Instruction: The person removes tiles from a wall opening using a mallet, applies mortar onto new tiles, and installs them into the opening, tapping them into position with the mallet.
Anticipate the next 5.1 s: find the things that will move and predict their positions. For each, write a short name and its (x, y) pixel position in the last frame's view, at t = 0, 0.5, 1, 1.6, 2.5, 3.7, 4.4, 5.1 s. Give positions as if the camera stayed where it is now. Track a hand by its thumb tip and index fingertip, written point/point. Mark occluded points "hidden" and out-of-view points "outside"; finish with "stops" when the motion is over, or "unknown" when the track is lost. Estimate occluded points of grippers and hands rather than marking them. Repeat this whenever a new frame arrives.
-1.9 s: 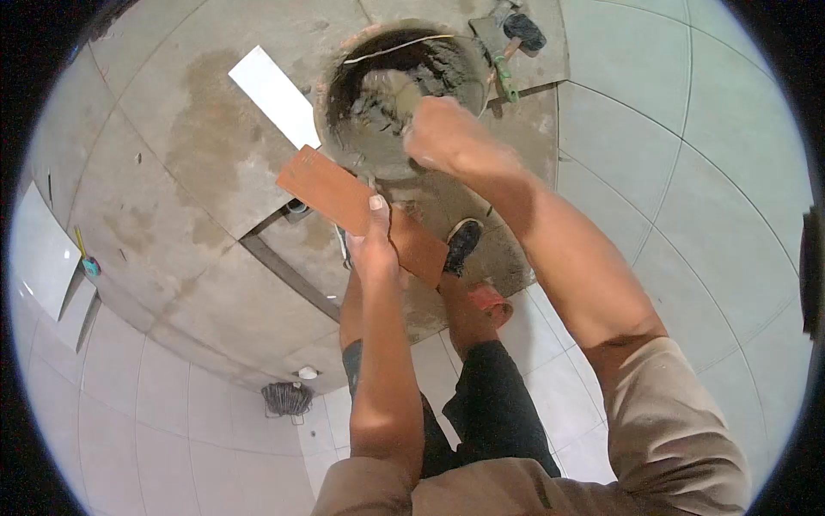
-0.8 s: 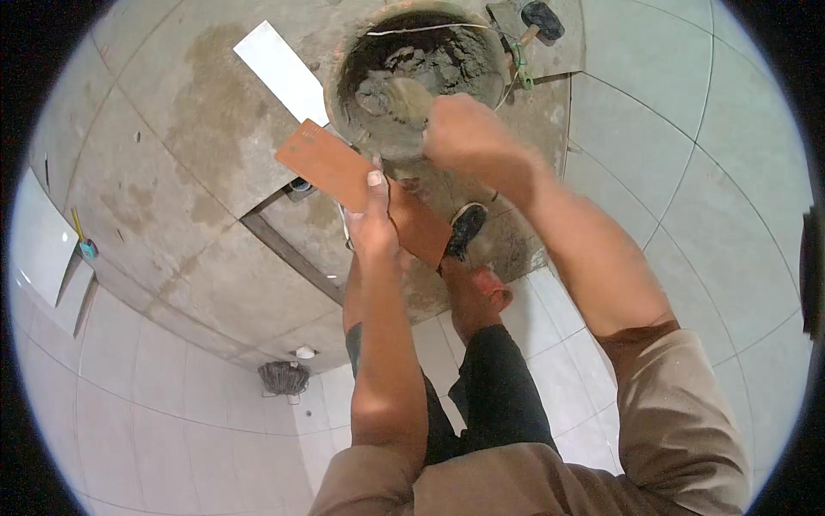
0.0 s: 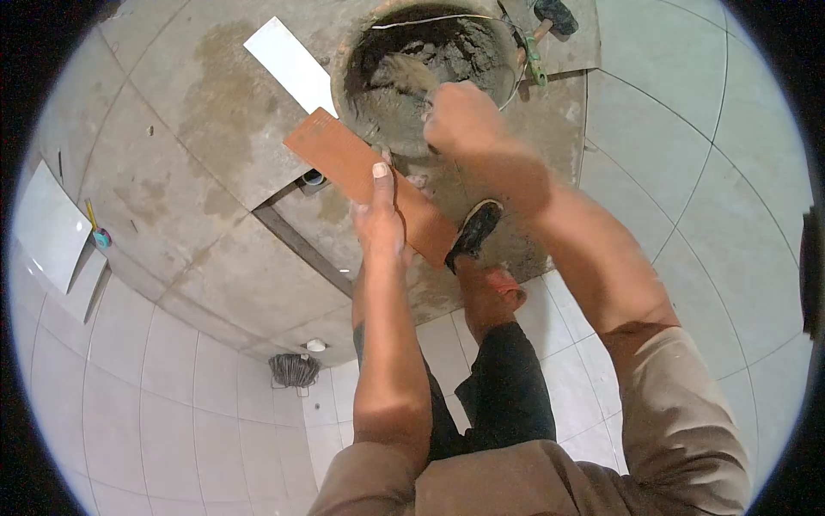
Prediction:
white tile strip with terracotta back: (369, 178) (392, 189) (431, 218) (414, 216) (366, 195) (382, 192) (396, 216) (387, 195)
mortar trowel with wooden handle: (415, 77) (474, 114) (473, 143) (441, 161) (419, 70) (442, 116) (497, 215) (414, 106)
left hand: (380, 165)/(389, 158) (355, 191)/(404, 169) (385, 200)/(440, 192) (362, 195)/(401, 177) (319, 189)/(341, 175) (340, 185)/(358, 167) (341, 204)/(360, 185) (340, 192)/(354, 182)
right hand: (429, 120)/(438, 117) (499, 177)/(502, 151) (516, 185)/(514, 159) (475, 208)/(480, 181) (459, 108)/(464, 100) (484, 156)/(488, 145) (542, 225)/(534, 215) (448, 135)/(453, 131)

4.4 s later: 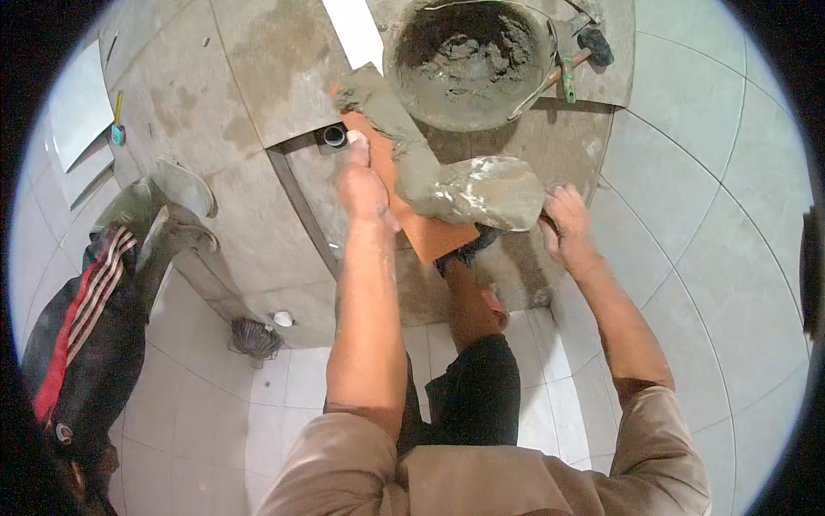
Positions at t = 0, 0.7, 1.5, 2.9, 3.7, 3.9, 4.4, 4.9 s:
white tile strip with terracotta back: (404, 168) (400, 148) (395, 149) (423, 192) hidden hidden outside outside
mortar trowel with wooden handle: (503, 195) (449, 73) (459, 93) (470, 179) hidden hidden hidden hidden
left hand: (355, 137)/(378, 132) (358, 131)/(373, 130) (346, 128)/(367, 121) (371, 152)/(394, 138) unknown
right hand: (546, 216)/(541, 201) (474, 103)/(479, 105) (496, 127)/(508, 130) (510, 217)/(512, 204) outside unknown

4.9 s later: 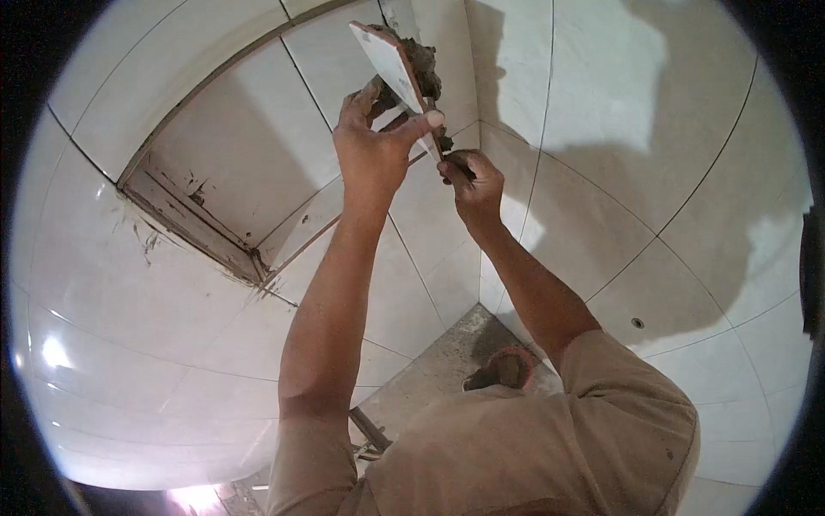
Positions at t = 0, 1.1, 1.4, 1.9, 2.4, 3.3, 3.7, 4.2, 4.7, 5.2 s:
white tile strip with terracotta back: (402, 84) (397, 57) (395, 54) (397, 55) (401, 50) (403, 54) hidden hidden hidden hidden
green-handled scraper: (354, 443) (354, 443) (354, 443) (354, 443) (354, 443) (354, 443) (354, 443) (354, 443) (353, 443) (356, 474)
left hand: (436, 116)/(389, 88) (428, 79)/(379, 71) (428, 79)/(378, 70) (424, 71)/(386, 72) (421, 80)/(391, 43) (415, 74)/(398, 42) (391, 117)/(377, 88) (413, 474)/(407, 477) (429, 478)/(423, 484) (427, 474)/(425, 476)
right hand: (444, 166)/(447, 166) (431, 140)/(438, 139) (433, 140)/(440, 137) (432, 138)/(442, 139) (431, 137)/(440, 136) (455, 125)/(449, 131) (475, 190)/(468, 194) (556, 370)/(554, 365) (364, 439)/(360, 432) (358, 446)/(356, 438)

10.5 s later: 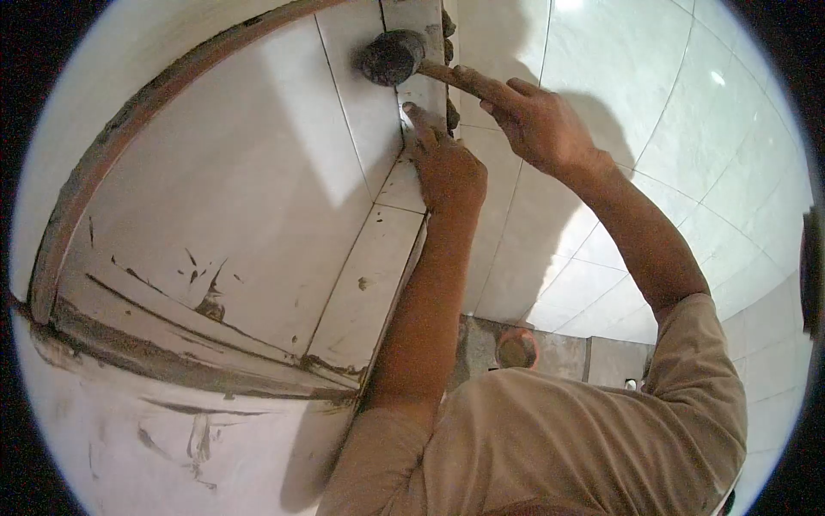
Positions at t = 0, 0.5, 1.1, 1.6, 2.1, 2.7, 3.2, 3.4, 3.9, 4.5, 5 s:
white tile strip with terracotta back: (424, 46) (425, 44) (427, 64) (414, 79) (420, 90) (425, 67) (422, 59) (416, 55) (408, 56) (403, 62) (414, 84)
black rubber mallet: (414, 64) (414, 65) (418, 72) (465, 183) (429, 176) (449, 160) (463, 51) (440, 46) (437, 41) (442, 46) (456, 225)
left hand: (459, 146)/(432, 115) (474, 128)/(434, 92) (457, 134)/(429, 97) (414, 88)/(398, 82) (415, 90)/(398, 86) (418, 77)/(406, 70) (450, 88)/(416, 78) (446, 88)/(411, 79) (441, 90)/(405, 83) (429, 96)/(391, 88) (482, 225)/(476, 221)
right hand: (492, 109)/(465, 71) (499, 108)/(466, 68) (492, 107)/(469, 73) (508, 236)/(498, 210) (468, 219)/(457, 193) (492, 211)/(484, 180) (501, 115)/(488, 92) (476, 113)/(466, 89) (474, 113)/(461, 89) (485, 110)/(470, 90) (512, 154)/(498, 144)

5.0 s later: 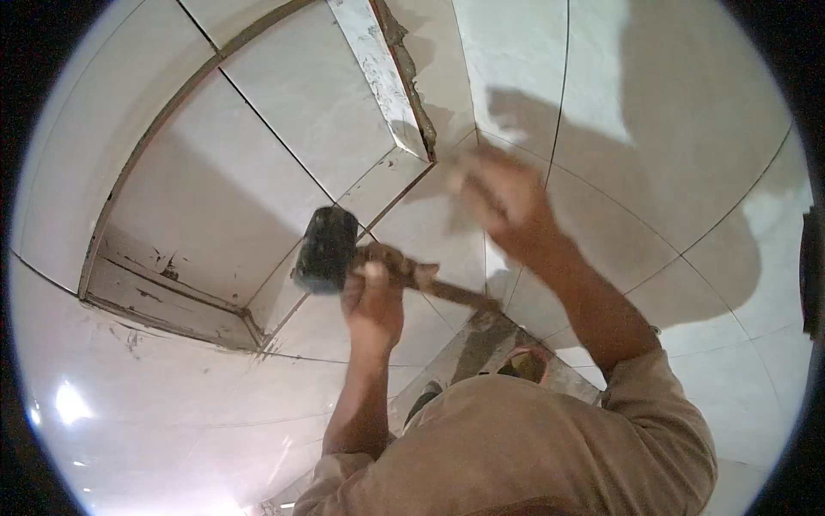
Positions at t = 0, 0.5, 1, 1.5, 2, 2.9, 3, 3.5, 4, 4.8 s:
black rubber mallet: (351, 259) (380, 359) (373, 375) (366, 384) (385, 405) (445, 513) outside outside outside (436, 439)
left hand: (377, 267)/(389, 257) (385, 375)/(389, 376) (374, 390)/(377, 387) (370, 400)/(370, 396) (389, 421)/(389, 419) outside outside outside outside (452, 449)/(445, 425)
right hand: (452, 192)/(446, 174) (395, 34)/outside (398, 76)/(382, 39) (411, 131)/(407, 97) (435, 161)/(427, 134) (423, 386)/(422, 395) (412, 432)/(413, 439) (404, 496)/(405, 493) (373, 512)/(372, 506) (566, 389)/(555, 390)

